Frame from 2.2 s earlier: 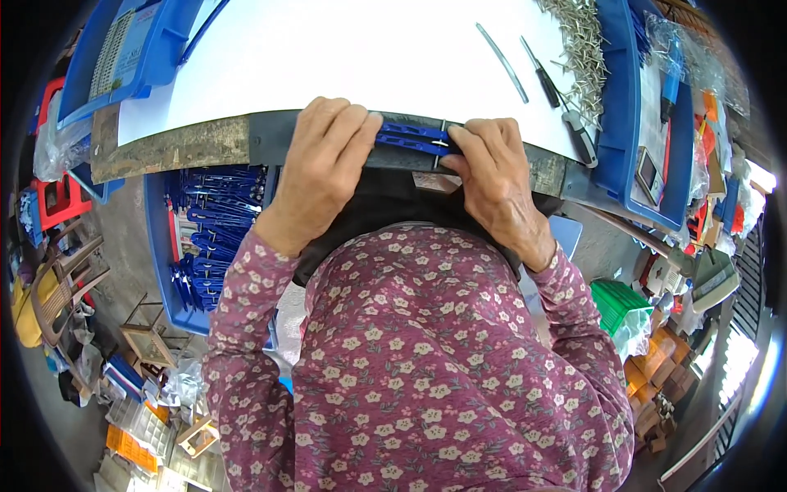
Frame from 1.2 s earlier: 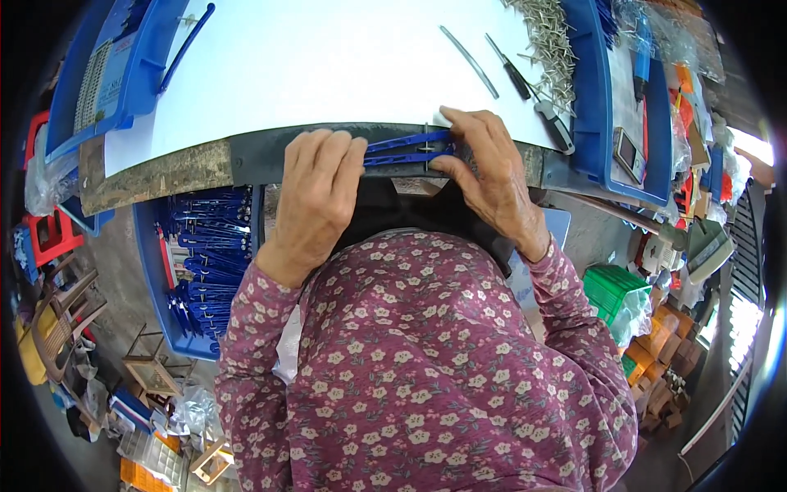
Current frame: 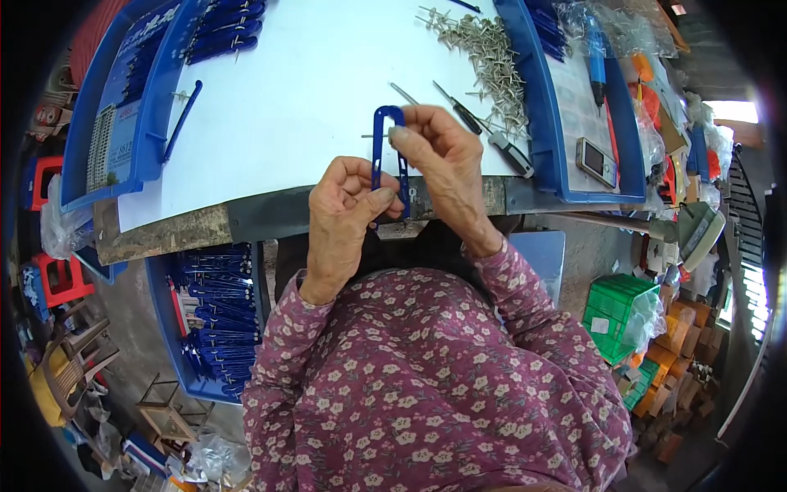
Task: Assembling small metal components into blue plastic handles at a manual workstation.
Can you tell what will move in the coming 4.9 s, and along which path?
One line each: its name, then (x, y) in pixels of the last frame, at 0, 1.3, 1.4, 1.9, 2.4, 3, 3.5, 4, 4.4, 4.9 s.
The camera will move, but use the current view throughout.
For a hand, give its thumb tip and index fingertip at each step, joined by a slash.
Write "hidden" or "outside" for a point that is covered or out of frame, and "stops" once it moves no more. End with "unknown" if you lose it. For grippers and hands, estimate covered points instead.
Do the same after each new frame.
pair of blue plastic handles with metal pins: (390, 162) (385, 155) (395, 160) (406, 172) (455, 176) (460, 197) (454, 174) (445, 169) (432, 169) (424, 199)
left hand: (391, 188)/(380, 174) (339, 129)/(386, 140) (367, 131)/(397, 144) (395, 116)/(412, 129) (444, 202)/(449, 190) (458, 209)/(456, 198) (454, 191)/(437, 156) (442, 168)/(443, 139) (430, 137)/(430, 154) (402, 188)/(410, 186)
right hand: (399, 134)/(395, 119) (431, 200)/(453, 199) (437, 203)/(454, 203) (430, 220)/(434, 212) (482, 190)/(488, 187) (469, 168)/(453, 171) (465, 154)/(458, 154) (465, 176)/(468, 175) (463, 211)/(462, 207) (487, 223)/(479, 209)

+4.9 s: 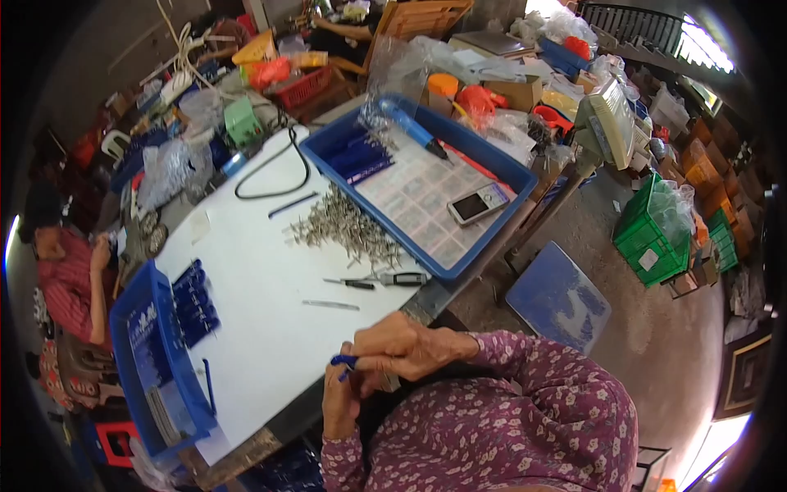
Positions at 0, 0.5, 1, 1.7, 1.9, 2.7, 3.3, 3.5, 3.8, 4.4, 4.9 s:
pair of blue plastic handles with metal pins: (346, 367) (353, 319) (340, 322) (335, 329) (337, 331) (336, 337) (331, 342) stops
left hand: (344, 363)/(352, 356) (345, 335)/(358, 322) (343, 328)/(356, 330) (343, 338)/(356, 333) (343, 339)/(356, 335) (341, 346)/(353, 342) (338, 351)/(350, 346) (335, 350)/(349, 345) (336, 352)/(350, 345) stops
right hand: (360, 365)/(355, 359) (345, 303)/(345, 308) (330, 301)/(333, 306) (329, 315)/(327, 311) (327, 312)/(330, 316) (321, 318)/(332, 324) (315, 327)/(326, 331) (316, 332)/(323, 330) (325, 340)/(325, 334) (324, 337)/(320, 331) (317, 337)/(320, 334)

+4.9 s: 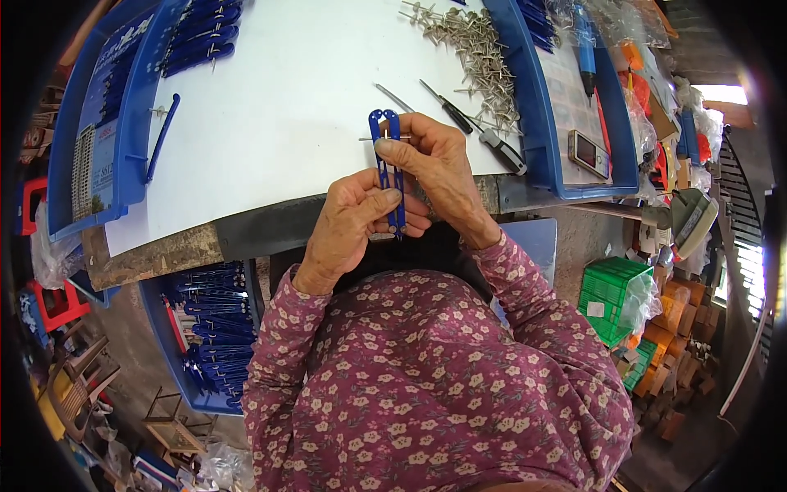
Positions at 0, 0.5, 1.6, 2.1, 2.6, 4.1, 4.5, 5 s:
left hand: (394, 184)/(410, 190) (392, 191)/(409, 194) (396, 201)/(403, 199) (399, 205)/(404, 202) (394, 203)/(400, 198) (395, 195)/(400, 194) stops
right hand: (383, 146)/(382, 143) (381, 144)/(389, 159) (384, 142)/(397, 176) (388, 150)/(393, 168) stops

